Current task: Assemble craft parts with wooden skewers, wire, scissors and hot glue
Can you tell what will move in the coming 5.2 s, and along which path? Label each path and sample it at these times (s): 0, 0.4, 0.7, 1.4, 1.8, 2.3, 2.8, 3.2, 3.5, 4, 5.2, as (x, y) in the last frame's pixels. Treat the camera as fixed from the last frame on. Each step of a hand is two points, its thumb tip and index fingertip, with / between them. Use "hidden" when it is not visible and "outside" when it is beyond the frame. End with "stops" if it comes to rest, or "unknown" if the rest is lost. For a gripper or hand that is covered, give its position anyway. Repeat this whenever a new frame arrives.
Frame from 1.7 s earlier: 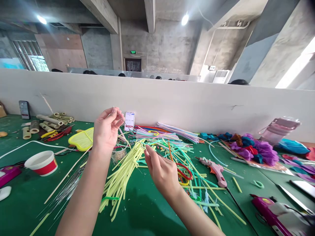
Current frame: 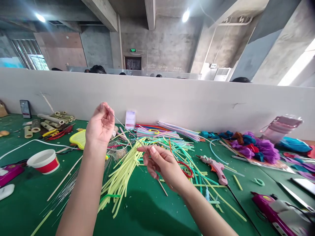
long bundle of thin silver wires: (132, 136) (131, 138) (131, 137) (131, 139) (128, 143) (129, 147) (127, 148) (130, 149) (131, 150) (132, 152) (139, 129)
left hand: (103, 105)/(103, 104) (104, 102)/(103, 103) (108, 102)/(109, 103) (107, 102)/(107, 103) (103, 104)/(101, 103) (104, 106)/(102, 104) (104, 107)/(101, 105) (104, 104)/(102, 104) (105, 105)/(101, 104) (101, 104)/(102, 102) (143, 128)/(144, 128)
right hand: (150, 147)/(137, 150) (148, 146)/(139, 172) (144, 149)/(143, 167) (143, 156)/(150, 165) (137, 171)/(154, 176) (138, 168)/(139, 172) (137, 170)/(137, 172) (148, 159)/(148, 162) (143, 172)/(143, 176) (145, 176)/(144, 173) (154, 164)/(156, 161)

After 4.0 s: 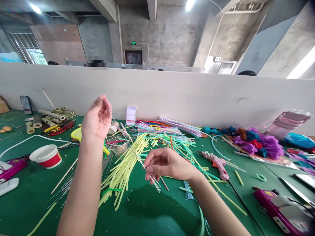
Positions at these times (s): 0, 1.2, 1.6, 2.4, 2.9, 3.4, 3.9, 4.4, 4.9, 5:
long bundle of thin silver wires: (133, 147) (140, 123) (132, 118) (126, 113) (129, 117) (133, 112) (143, 116) (144, 118) (147, 120) (149, 121)
left hand: (101, 98)/(101, 96) (144, 123)/(146, 123) (139, 117)/(144, 121) (135, 115)/(142, 119) (135, 115)/(141, 118) (142, 115)/(150, 120) (150, 117)/(156, 118) (144, 117)/(148, 112) (147, 119)/(143, 111) (150, 119)/(145, 112)
right hand: (147, 171)/(146, 169) (156, 160)/(157, 156) (154, 163)/(160, 154) (159, 161)/(163, 154) (155, 161)/(162, 153) (159, 158)/(154, 148) (161, 159)/(157, 160) (161, 168)/(156, 170) (156, 182)/(147, 176) (156, 183)/(147, 179)

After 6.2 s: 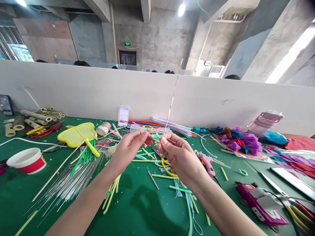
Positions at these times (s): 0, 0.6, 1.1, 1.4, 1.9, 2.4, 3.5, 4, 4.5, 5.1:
long bundle of thin silver wires: (165, 128) (165, 124) (171, 145) (169, 149) (164, 151) (158, 158) (151, 176) (143, 188) (143, 181) (144, 186)
left hand: (149, 132)/(154, 139) (155, 157)/(153, 161) (149, 175)/(144, 178) (143, 167)/(141, 171) (141, 164)/(141, 167) (131, 151)/(139, 156) (147, 170)/(149, 178) (149, 178)/(148, 183) (148, 178)/(145, 183) (150, 184)/(147, 189)
right hand: (160, 138)/(163, 142) (152, 155)/(153, 155) (168, 145)/(164, 145) (165, 148)/(163, 151) (168, 146)/(165, 146) (174, 144)/(170, 144) (164, 150)/(160, 152) (161, 152)/(157, 152) (172, 147)/(167, 146) (172, 148)/(169, 151)

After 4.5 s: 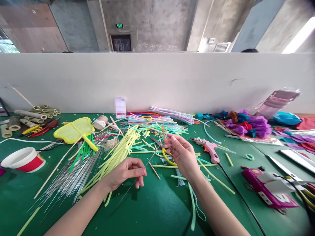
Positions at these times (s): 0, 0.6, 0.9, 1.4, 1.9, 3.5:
long bundle of thin silver wires: (140, 176) (141, 180) (141, 180) (142, 183) (145, 185) (136, 193)
left hand: (147, 172)/(144, 176) (149, 178)/(147, 182) (148, 177)/(146, 184) (149, 178)/(148, 185) (151, 179)/(150, 187) (144, 170)/(147, 169)
right hand: (171, 137)/(166, 136) (171, 138)/(168, 142) (171, 137)/(167, 139) (171, 138)/(170, 140) (170, 138)/(170, 140) (159, 148)/(158, 149)

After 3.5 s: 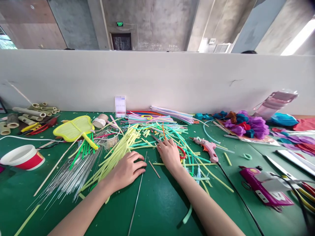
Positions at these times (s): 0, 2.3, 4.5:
left hand: (144, 169)/(147, 167) (96, 154)/(94, 155) (102, 187)/(96, 197)
right hand: (159, 147)/(157, 148) (186, 179)/(182, 164) (147, 143)/(136, 144)

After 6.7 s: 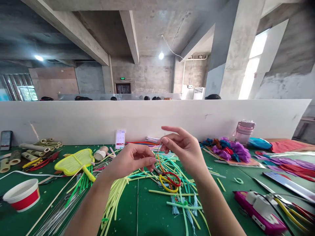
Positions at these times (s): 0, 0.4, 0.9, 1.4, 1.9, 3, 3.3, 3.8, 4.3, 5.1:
left hand: (158, 160)/(154, 165) (160, 163)/(159, 160) (157, 165)/(157, 163) (156, 163)/(156, 161) (156, 163)/(156, 162) (156, 163)/(155, 165) (156, 164)/(155, 165) (156, 165)/(155, 166) (157, 164)/(157, 165) (161, 164)/(158, 170)
right hand: (162, 138)/(160, 129) (163, 142)/(162, 142) (164, 140)/(162, 140) (159, 143)/(158, 141) (161, 142)/(160, 140) (161, 141)/(160, 141) (161, 142)/(161, 142) (159, 143)/(155, 140) (160, 140)/(150, 135) (162, 141)/(147, 136)

